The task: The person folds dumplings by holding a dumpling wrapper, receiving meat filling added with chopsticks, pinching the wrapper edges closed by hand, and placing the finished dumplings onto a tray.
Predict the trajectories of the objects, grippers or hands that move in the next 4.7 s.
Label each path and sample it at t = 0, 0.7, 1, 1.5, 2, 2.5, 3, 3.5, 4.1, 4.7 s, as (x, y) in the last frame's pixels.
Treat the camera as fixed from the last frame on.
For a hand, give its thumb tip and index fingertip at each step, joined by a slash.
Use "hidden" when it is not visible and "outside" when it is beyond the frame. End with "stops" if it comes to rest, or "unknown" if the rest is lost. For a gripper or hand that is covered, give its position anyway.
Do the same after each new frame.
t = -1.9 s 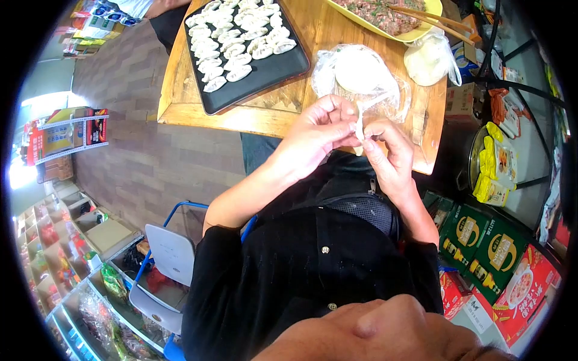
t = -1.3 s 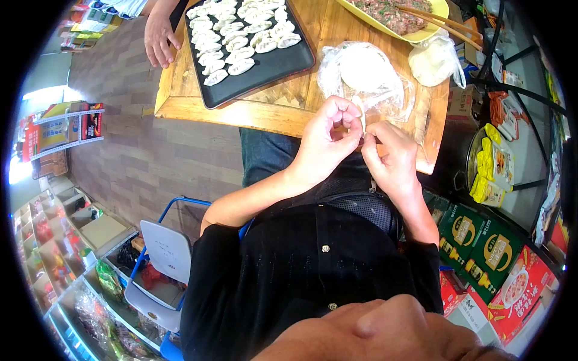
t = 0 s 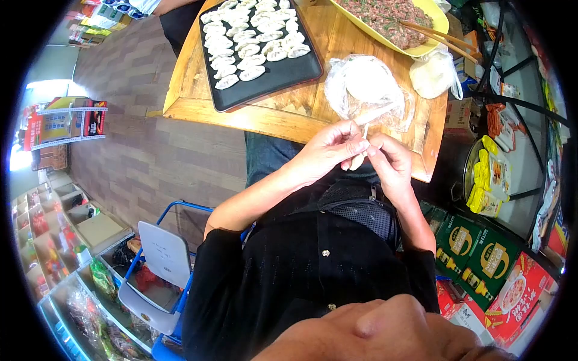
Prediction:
round white dumpling wrapper: (361, 152) (366, 140) (370, 135) (423, 127) (405, 119) (332, 154) hidden hidden hidden hidden
round white dumpling wrapper: (360, 151) (364, 135) (366, 129) (364, 88) (366, 79) stops
left hand: (367, 142)/(361, 148) (355, 141)/(353, 142) (347, 127)/(347, 129) (352, 73)/(366, 72) (349, 66)/(348, 46) (322, 78)/(374, 98) (255, 157)/(275, 155) (228, 159)/(247, 150) (277, 149)/(289, 149) (362, 71)/(364, 60)
right hand: (365, 149)/(365, 154) (374, 140)/(368, 147) (384, 134)/(374, 124) (443, 132)/(430, 116) (412, 121)/(412, 109) (365, 102)/(369, 100) (371, 158)/(369, 156) (355, 155)/(352, 153) (388, 145)/(385, 140) (411, 164)/(407, 164)

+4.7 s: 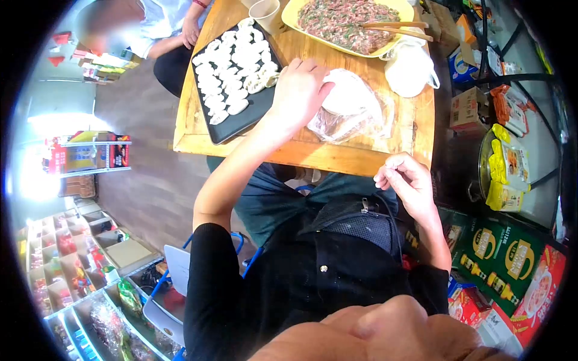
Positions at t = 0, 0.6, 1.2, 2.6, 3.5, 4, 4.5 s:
round white dumpling wrapper: (343, 93) (343, 93) (338, 95) (313, 178) (305, 177) (357, 162) (337, 110)
pair of wooden chopsticks: (397, 28) (397, 28) (397, 28) (397, 28) (391, 27) outside (415, 12)
left hand: (327, 86)/(327, 75) (340, 85)/(352, 75) (334, 77)/(339, 70) (290, 135)/(328, 137) (279, 171)/(317, 165) (342, 141)/(368, 154) (315, 88)/(349, 81)
right hand: (388, 170)/(384, 170) (411, 175)/(407, 176) (406, 171)/(403, 172) (297, 179)/(288, 171) (376, 26)/(381, 19) outside outside

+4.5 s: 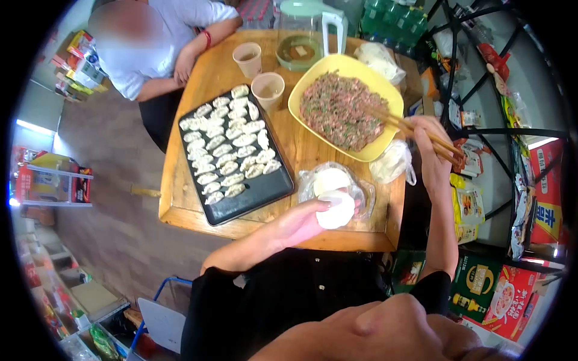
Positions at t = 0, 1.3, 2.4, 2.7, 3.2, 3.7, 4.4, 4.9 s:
round white dumpling wrapper: (335, 209) (324, 237) (317, 225) (316, 224) (317, 226) (317, 226) (316, 221) (317, 184)
pair of wooden chopsticks: (415, 132) (391, 133) (404, 149) (407, 133) (400, 127) (397, 126) (399, 123) (411, 147)
left hand: (330, 206)/(352, 192) (312, 234)/(333, 222) (301, 214)/(323, 207) (297, 210)/(322, 203) (298, 215)/(323, 210) (299, 216)/(322, 211) (295, 211)/(324, 203) (282, 157)/(326, 165)
right hand: (415, 127)/(410, 121) (395, 138)/(392, 130) (411, 146)/(404, 142) (413, 131)/(406, 126) (410, 126)/(404, 121) (409, 122)/(401, 117) (409, 120)/(401, 117) (429, 151)/(421, 143)

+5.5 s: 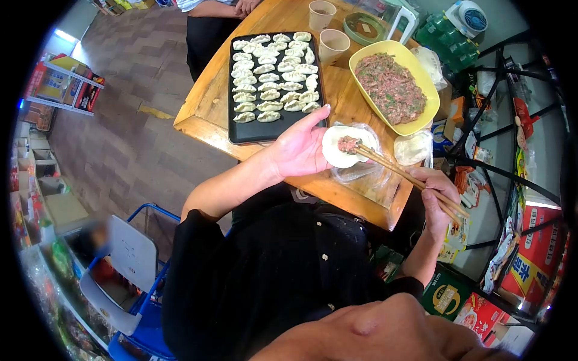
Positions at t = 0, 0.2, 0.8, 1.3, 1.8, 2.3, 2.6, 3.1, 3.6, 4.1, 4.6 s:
round white dumpling wrapper: (344, 147) (343, 148) (330, 155) (338, 152) (340, 148) (342, 157) (344, 157) (349, 156) (348, 154) (351, 158) (348, 160)
pair of wooden chopsticks: (411, 179) (412, 176) (399, 172) (411, 168) (413, 172) (409, 173) (409, 171) (406, 176) (415, 171) (416, 180) (409, 166)
dollop of meat filling: (349, 144) (347, 146) (332, 152) (342, 149) (346, 147) (345, 151) (348, 149) (348, 154) (349, 152) (352, 154) (348, 159)
left hand: (324, 107)/(363, 133) (323, 108)/(361, 134) (320, 118)/(354, 140) (334, 126)/(356, 137) (331, 135)/(348, 138) (330, 136)/(348, 141) (333, 138)/(350, 144) (339, 133)/(357, 140) (336, 131)/(356, 139) (336, 134)/(357, 143) (335, 136)/(357, 143)
right hand: (421, 192)/(424, 185) (428, 187)/(430, 181) (415, 177)/(413, 171) (426, 173)/(421, 168) (429, 182)/(427, 170) (428, 182)/(428, 171) (428, 182)/(429, 171) (421, 182)/(418, 173) (438, 174)/(434, 166) (443, 189)/(439, 178) (439, 167)/(432, 160)

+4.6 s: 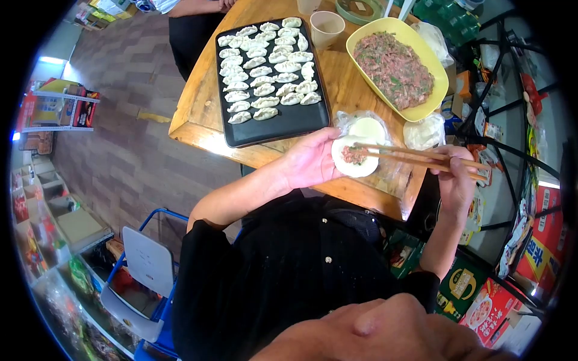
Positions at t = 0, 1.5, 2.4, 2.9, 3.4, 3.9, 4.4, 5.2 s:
round white dumpling wrapper: (355, 156) (370, 178) (385, 181) (395, 177) (404, 175) (396, 180) (389, 164) (387, 162)
pair of wooden chopsticks: (422, 158) (446, 107) stops
dollop of meat filling: (354, 155) (369, 178) (384, 181) (395, 176) (405, 174) (395, 179) (390, 163) (387, 161)
left hand: (338, 131)/(363, 136) (370, 106)/(372, 92) (341, 45)/(326, 29) (327, 42)/(327, 25) (381, 131)/(400, 112) (373, 188)/(391, 167) (389, 114)/(395, 92) (374, 86)/(381, 67)
right hand: (454, 159)/(446, 151) (390, 165)/(364, 155) (402, 176)/(383, 157) (414, 173)/(394, 151) (431, 170)/(403, 148) (425, 169)/(401, 145) (417, 152)/(394, 131) (415, 151)/(394, 132)

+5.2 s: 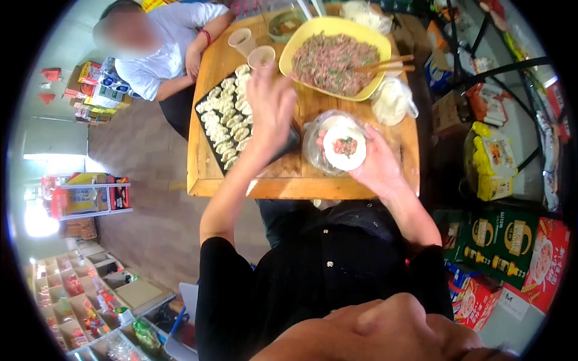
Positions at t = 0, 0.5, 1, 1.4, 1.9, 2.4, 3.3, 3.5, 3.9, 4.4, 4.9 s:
round white dumpling wrapper: (344, 147) (336, 153) (341, 145) (345, 138) (353, 137) (354, 133) (338, 140) (338, 142) (338, 145) (339, 151) (329, 156)
dollop of meat filling: (344, 146) (334, 155) (339, 143) (343, 135) (352, 135) (353, 132) (339, 138) (338, 140) hidden hidden hidden
left hand: (290, 93)/(292, 74) (340, 171)/(332, 143) (352, 182)/(350, 145) (323, 176)/(325, 150) (275, 66)/(267, 66) (275, 60)/(263, 62) (313, 169)/(328, 157) (317, 166)/(330, 160) (329, 151)/(325, 146) (329, 152)/(326, 147) (324, 155)/(323, 145)
right hand: (366, 124)/(338, 118) (355, 130)/(326, 129) (360, 117)/(329, 120) (372, 111)/(333, 114) (377, 113)/(342, 117) (378, 111)/(344, 113) (364, 117)/(328, 117) (359, 120)/(329, 117) (342, 152)/(325, 132) (339, 154)/(326, 142) (335, 155)/(320, 147)

